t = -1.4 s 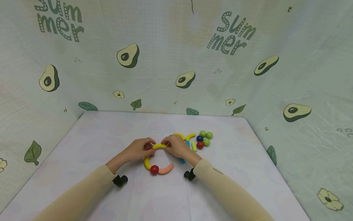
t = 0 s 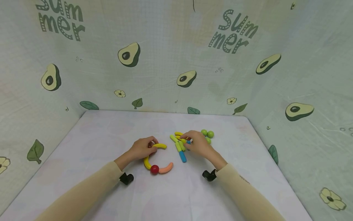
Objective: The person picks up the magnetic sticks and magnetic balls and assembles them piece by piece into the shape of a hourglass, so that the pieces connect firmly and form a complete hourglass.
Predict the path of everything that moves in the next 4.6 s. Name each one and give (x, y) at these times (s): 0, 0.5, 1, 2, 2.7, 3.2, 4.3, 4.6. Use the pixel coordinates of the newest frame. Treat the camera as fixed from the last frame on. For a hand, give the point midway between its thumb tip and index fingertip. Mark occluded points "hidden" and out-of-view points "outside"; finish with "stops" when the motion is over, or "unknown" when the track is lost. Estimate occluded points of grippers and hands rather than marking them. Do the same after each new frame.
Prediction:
red magnetic ball: (201, 144) (201, 144) (201, 144) (200, 145) (176, 148) (168, 150) stops
right hand: (183, 143) (200, 143) (200, 146) (199, 147) (175, 150) (167, 152) stops

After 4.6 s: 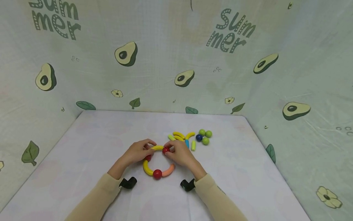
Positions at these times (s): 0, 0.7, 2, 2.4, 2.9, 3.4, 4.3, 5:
yellow curved magnetic stick: (157, 148) (155, 147) (152, 146) (152, 145) (152, 146) (151, 145) (149, 147) (151, 149)
pink curved magnetic stick: (169, 171) (170, 169) (166, 168) (167, 167) (166, 162) (164, 162) (167, 156) (167, 156)
red magnetic ball: (157, 174) (159, 173) (155, 171) (155, 171) (157, 169) (155, 170) (162, 166) (163, 167)
red magnetic ball: (166, 151) (164, 148) (161, 147) stops
right hand: (164, 152) (166, 151) (168, 169) (168, 168) (166, 159) (164, 159) (165, 154) (166, 153)

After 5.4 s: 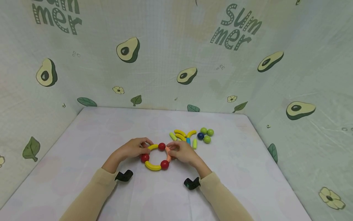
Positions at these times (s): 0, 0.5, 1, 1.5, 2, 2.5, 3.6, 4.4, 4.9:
left hand: (151, 151) (151, 151) (154, 154) (154, 155) (154, 156) (154, 157) stops
right hand: (168, 151) (167, 152) (168, 151) (169, 151) (169, 151) (184, 147) (185, 155) (185, 155) (182, 150)

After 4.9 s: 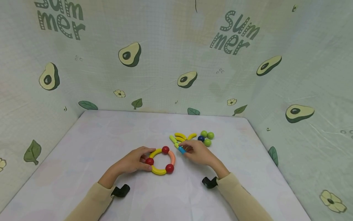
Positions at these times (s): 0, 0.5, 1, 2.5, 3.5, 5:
yellow curved magnetic stick: (156, 152) (156, 152) (156, 152) (153, 155) (150, 159) (147, 162)
pink curved magnetic stick: (173, 157) (173, 157) (173, 157) (170, 154) hidden (162, 151)
red magnetic ball: (149, 161) (149, 161) (149, 161) (151, 167) (152, 171) (152, 171)
red magnetic ball: (169, 168) (169, 168) (169, 168) (173, 164) (172, 163) (170, 159)
red magnetic ball: (165, 150) (165, 150) (165, 150) (161, 149) (157, 151) (152, 152)
short blue magnetic stick: (182, 150) (178, 148) (170, 142) (161, 142) (157, 144) (152, 145)
left hand: (154, 161) (154, 161) (154, 161) (154, 158) (152, 149) (151, 148)
right hand: (182, 152) (179, 151) (170, 144) (162, 144) (159, 145) (191, 146)

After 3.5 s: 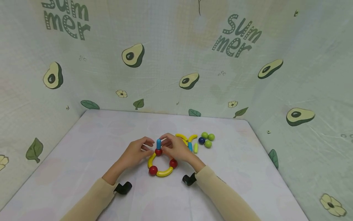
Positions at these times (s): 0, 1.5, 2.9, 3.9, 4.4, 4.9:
short blue magnetic stick: (159, 144) (153, 145) stops
short light green magnetic stick: (196, 148) (196, 145) (196, 152) (172, 149) (170, 151) (172, 149)
right hand: (160, 146) (192, 146) (196, 155) (171, 153) (170, 155) (172, 152)

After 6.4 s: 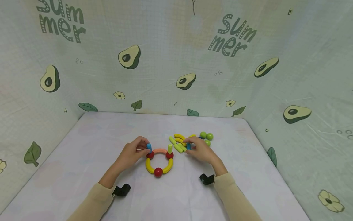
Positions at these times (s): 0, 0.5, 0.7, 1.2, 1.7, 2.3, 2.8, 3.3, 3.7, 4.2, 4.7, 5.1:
short blue magnetic stick: (189, 147) (189, 149) (188, 152) (189, 153) (189, 153) (189, 154) (177, 155) (163, 159) (160, 163) stops
right hand: (185, 149) (187, 153) (188, 154) (188, 156) (187, 156) (188, 157) (177, 160) (163, 163) (159, 166) stops

